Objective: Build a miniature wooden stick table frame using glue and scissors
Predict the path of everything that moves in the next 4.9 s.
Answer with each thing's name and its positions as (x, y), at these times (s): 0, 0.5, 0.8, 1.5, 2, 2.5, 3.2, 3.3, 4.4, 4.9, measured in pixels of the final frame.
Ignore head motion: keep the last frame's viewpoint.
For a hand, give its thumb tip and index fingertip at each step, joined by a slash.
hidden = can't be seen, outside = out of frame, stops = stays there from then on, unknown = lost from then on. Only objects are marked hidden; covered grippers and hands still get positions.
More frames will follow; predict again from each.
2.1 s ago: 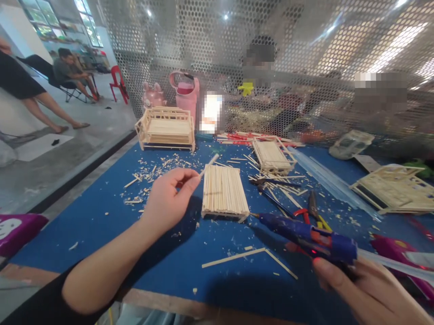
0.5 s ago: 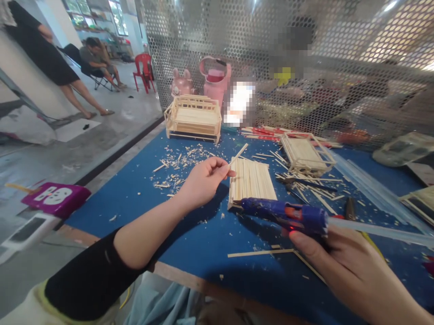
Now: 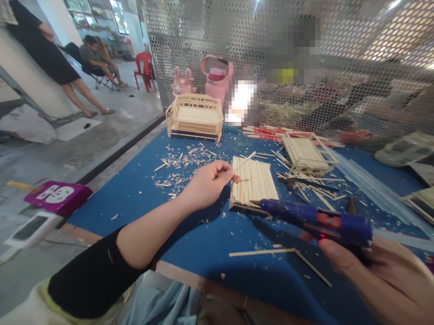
blue hot glue gun: (321, 223) (319, 223) (323, 223) (391, 180) (303, 142) (321, 148) stops
thin wooden stick: (243, 162) (242, 165) (242, 165) (239, 167) (245, 182) (264, 203) (247, 198) (247, 198) (246, 195) (252, 198)
left hand: (232, 171)/(234, 177) (233, 172)/(235, 178) (234, 172)/(235, 177) (234, 171)/(234, 178) (238, 179)/(239, 182) (260, 204)/(263, 203) (230, 188)/(227, 190) (233, 190)/(230, 192) (235, 194)/(232, 195) (245, 166)/(238, 168)
right hand: (316, 239)/(312, 252) (317, 239)/(305, 246) (318, 239)/(310, 252) (374, 191)/(375, 182) (309, 145)/(306, 143) (303, 215)/(304, 212) (291, 210)/(288, 215) (289, 210)/(286, 215) (288, 202)/(289, 204) (303, 192)/(305, 218)

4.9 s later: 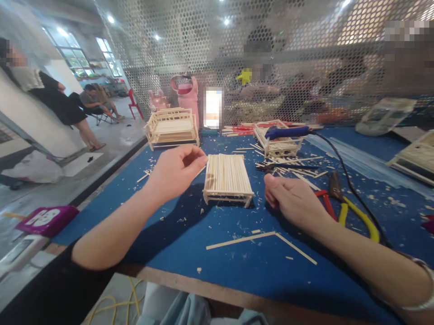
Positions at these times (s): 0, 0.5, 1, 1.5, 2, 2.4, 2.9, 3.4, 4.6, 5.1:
left hand: (205, 162)/(203, 165) (208, 177)/(205, 182) (229, 191)/(234, 189) (233, 190)/(235, 192) (199, 162)/(201, 157) (204, 189)/(208, 193) (202, 185)/(209, 186) (152, 142)/(153, 138) unknown
right hand: (262, 175)/(273, 201) (259, 176)/(257, 183) (272, 178)/(265, 178) (260, 187)/(258, 195) (269, 181)/(266, 177) (255, 198)/(244, 194) (254, 198)/(243, 196) (275, 176)/(273, 159) (302, 236)/(278, 171) (326, 242)/(298, 217)

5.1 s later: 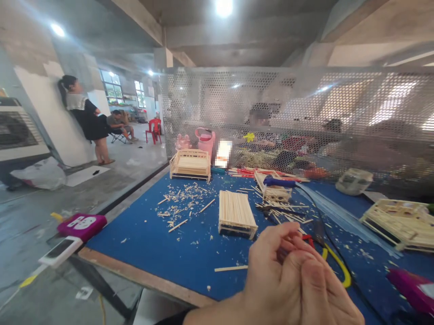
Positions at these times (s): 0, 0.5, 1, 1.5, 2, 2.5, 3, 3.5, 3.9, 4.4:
left hand: (306, 251)/(301, 228) (311, 290)/(313, 288) (201, 178)/(208, 167) (211, 190)/(208, 192) (209, 198)/(212, 191) (229, 220)/(229, 222) (216, 200)/(215, 203) (216, 201)/(216, 200) (226, 207)/(221, 198) (220, 197)/(223, 199)
right hand: (303, 258)/(289, 245) (309, 245)/(306, 270) (307, 236)/(315, 249) (269, 207)/(276, 218) (274, 218)/(266, 218) (256, 226)/(247, 223) (265, 216)/(268, 224) (269, 213)/(269, 217) (269, 231)/(255, 228) (264, 225)/(252, 218)

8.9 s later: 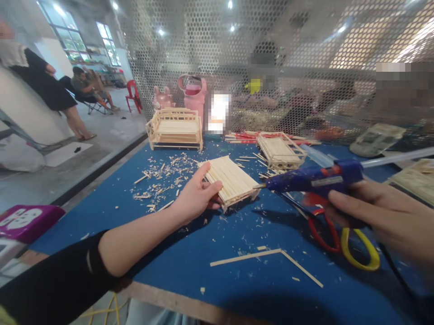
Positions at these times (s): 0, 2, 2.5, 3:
blue hot glue gun: (320, 178) hidden hidden (405, 221)
miniature wooden stick table: (229, 181) (246, 189) (245, 189) (244, 186)
left hand: (221, 182)/(210, 164) (217, 188)/(232, 181) (213, 185)/(230, 178) (210, 183)/(228, 176)

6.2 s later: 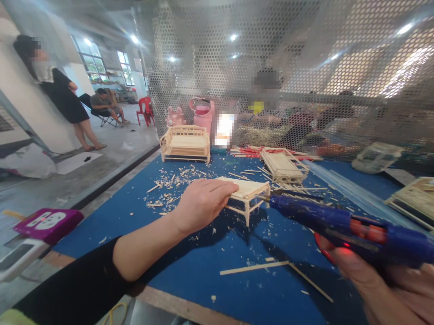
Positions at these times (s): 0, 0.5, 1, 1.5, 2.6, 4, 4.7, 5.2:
blue hot glue gun: hidden hidden hidden (327, 192) (291, 158) (299, 160) stops
miniature wooden stick table: (243, 194) (243, 206) (243, 209) (242, 205) (243, 200) (243, 200) (242, 206) (246, 204)
left hand: (229, 194)/(237, 190) (249, 224)/(245, 214) (217, 196)/(234, 194) (219, 195)/(226, 194) (202, 177)/(212, 177) (214, 173)/(211, 171) (221, 222)/(212, 185) (214, 199)/(204, 169)

